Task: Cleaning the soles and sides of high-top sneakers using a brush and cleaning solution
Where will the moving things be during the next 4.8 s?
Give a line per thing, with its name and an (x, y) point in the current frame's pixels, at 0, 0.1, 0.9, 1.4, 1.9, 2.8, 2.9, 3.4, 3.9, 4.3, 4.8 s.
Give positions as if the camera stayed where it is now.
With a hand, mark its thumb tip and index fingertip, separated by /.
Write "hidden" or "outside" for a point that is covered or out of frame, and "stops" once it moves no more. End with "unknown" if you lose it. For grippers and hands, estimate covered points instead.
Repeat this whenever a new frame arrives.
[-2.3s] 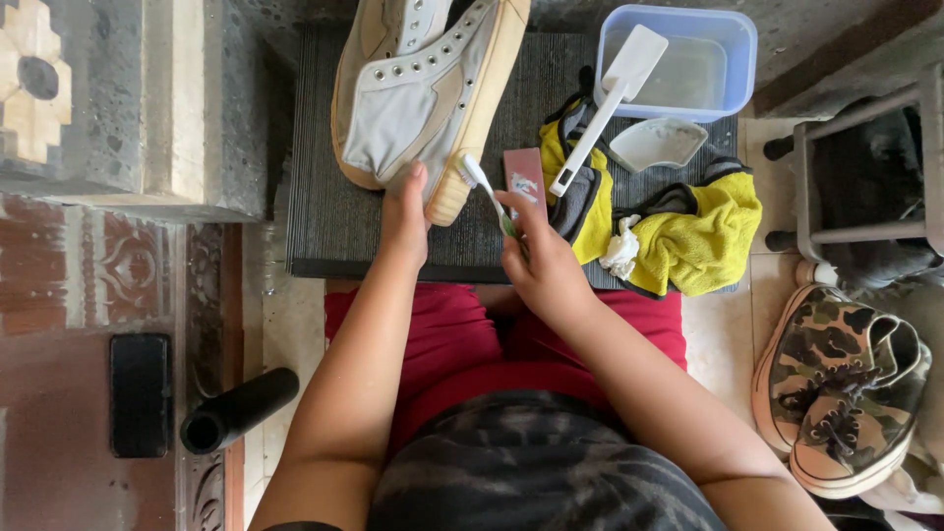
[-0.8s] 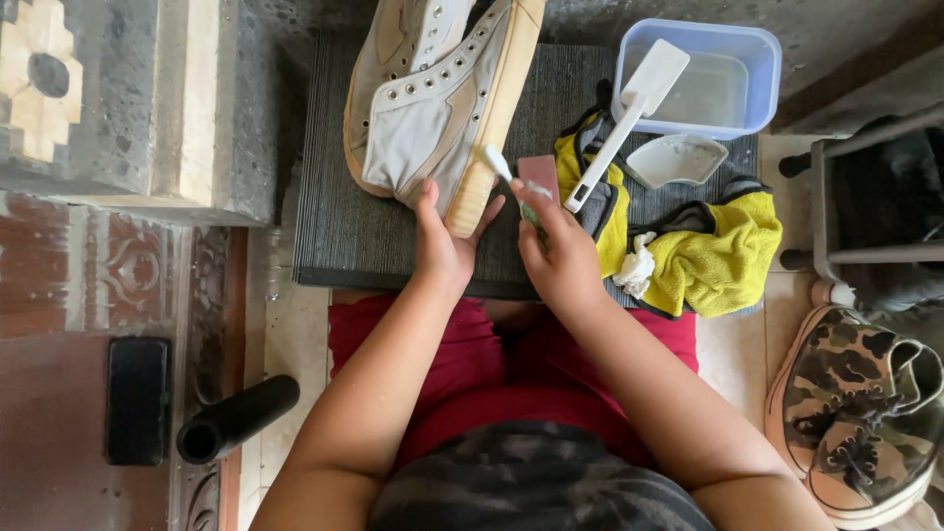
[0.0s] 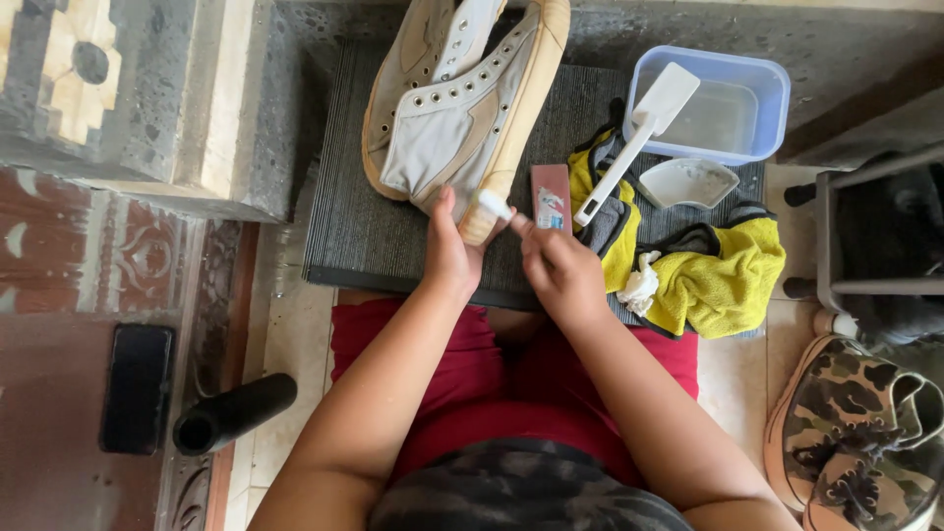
light gray high-top sneaker with tan sole: (472, 125) (470, 125) (472, 122) (473, 121) (484, 113) (487, 114) (487, 117) (486, 115) (487, 116) (493, 117) (497, 120)
white and green toothbrush: (513, 217) (535, 201) (525, 219) (514, 225) (536, 215) (489, 246) (517, 214) (499, 235) (488, 244) (498, 230) (491, 235)
left hand: (450, 186)/(469, 182) (445, 182)/(468, 176) (446, 181)/(467, 177) (439, 181)/(468, 178) (426, 171)/(448, 162) (427, 176)/(444, 167) (427, 174)/(446, 165) (415, 174)/(437, 160) (406, 181)/(431, 165) (409, 176)/(435, 164) (412, 174)/(431, 158)
right hand: (525, 246)/(521, 237) (538, 232)/(533, 216) (536, 247)/(531, 233) (524, 253)/(522, 253) (547, 248)/(552, 205) (513, 273)/(494, 245) (534, 250)/(519, 210) (520, 265)/(500, 232) (514, 273)/(487, 244) (521, 264)/(498, 232) (517, 266)/(491, 236)

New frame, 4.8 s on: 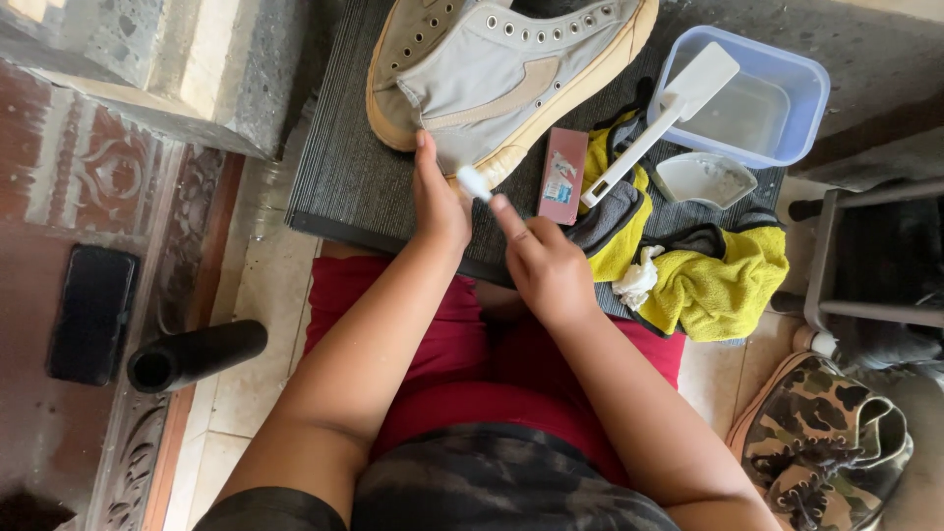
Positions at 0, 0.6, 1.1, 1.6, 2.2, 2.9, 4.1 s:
light gray high-top sneaker with tan sole: (518, 80) (519, 81) (519, 79) (514, 77) (517, 76) (512, 92) (523, 104)
white and green toothbrush: (494, 204) (486, 210) (497, 205) (524, 178) (523, 183) (529, 185) (536, 187)
left hand: (418, 125)/(441, 112) (418, 128)/(440, 112) (414, 129)/(434, 112) (411, 128)/(432, 113) (414, 123)/(434, 108) (419, 144)/(442, 121) (431, 151)/(453, 132)
right hand: (516, 240)/(494, 204) (512, 242)/(489, 209) (517, 237)/(498, 205) (534, 223)/(525, 180) (528, 220)/(521, 177) (534, 229)/(534, 182) (539, 232)/(543, 185)

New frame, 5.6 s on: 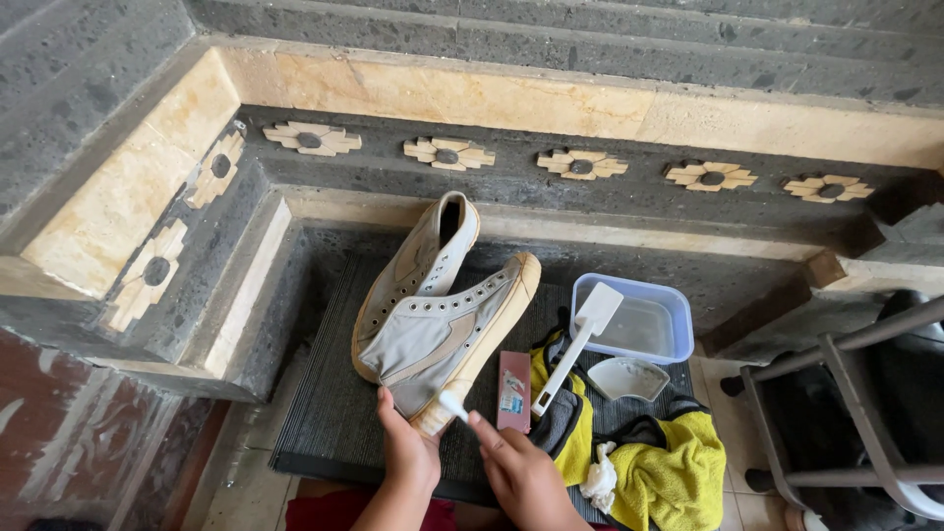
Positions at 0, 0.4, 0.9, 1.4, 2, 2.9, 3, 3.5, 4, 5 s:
white and green toothbrush: (469, 419) (472, 414) (481, 408) (486, 400) (461, 425) (470, 414) (495, 386) (488, 386) (460, 410) (473, 400)
left hand: (379, 391)/(406, 368) (376, 391)/(405, 368) (377, 390)/(406, 369) (377, 390)/(409, 368) (377, 391)/(410, 368) (375, 390)/(408, 367) (378, 390)/(408, 365) (405, 359)/(415, 353) (390, 359)/(396, 349) (387, 357)/(391, 342)
right hand: (486, 454)/(474, 415) (485, 449)/(475, 410) (491, 442)/(484, 402) (495, 437)/(490, 397) (482, 461)/(468, 424) (485, 451)/(474, 413) (502, 430)/(502, 390) (496, 427)/(491, 386) (480, 455)/(465, 411) (485, 441)/(475, 404)

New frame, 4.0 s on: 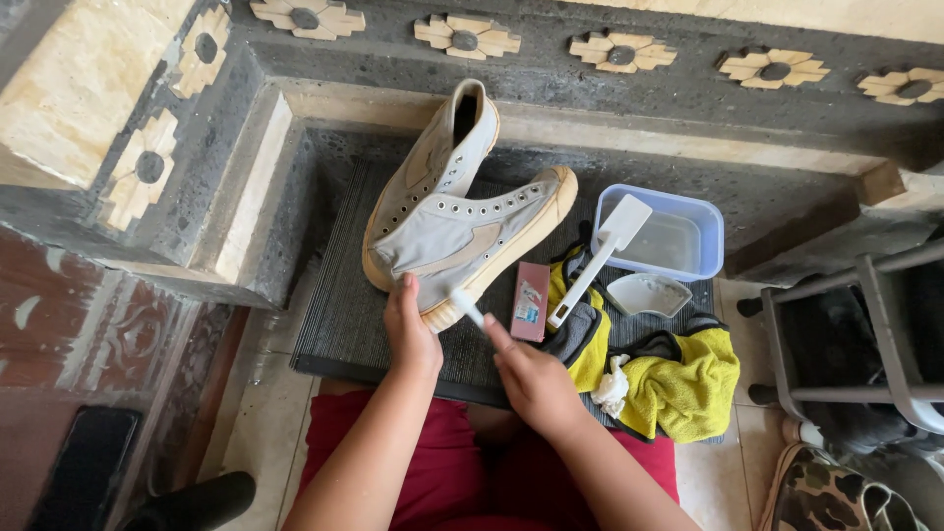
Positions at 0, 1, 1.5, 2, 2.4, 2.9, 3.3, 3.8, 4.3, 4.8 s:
white and green toothbrush: (481, 320) (494, 310) (491, 308) (508, 295) (508, 297) (488, 321) (516, 290) (500, 301) (503, 302) (519, 286)
left hand: (410, 268)/(415, 259) (406, 266)/(409, 251) (405, 266)/(406, 250) (404, 269)/(406, 254) (397, 268)/(416, 259) (389, 275)/(413, 285) (423, 295)/(434, 276) (412, 286)/(445, 284) stops
right hand: (500, 363)/(486, 321) (505, 350)/(496, 315) (505, 348)/(494, 310) (516, 338)/(511, 297) (514, 337)/(510, 295) (503, 359)/(491, 319) (523, 331)/(520, 297) (506, 339)/(502, 311) (508, 338)/(506, 309) (526, 338)/(529, 291)

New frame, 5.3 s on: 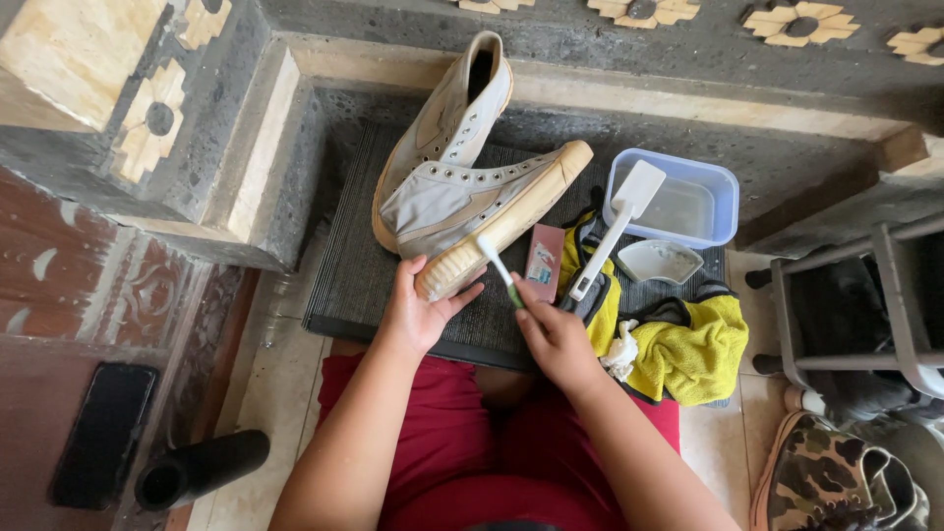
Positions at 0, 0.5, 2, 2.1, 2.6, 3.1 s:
white and green toothbrush: (503, 273) (535, 251) (525, 244) (505, 258) (513, 267) (560, 222)
right hand: (515, 315)/(508, 280) (542, 292)/(543, 255) (538, 293)/(536, 254) (524, 307)/(517, 263) (521, 314)/(518, 281) (573, 274)/(572, 232)

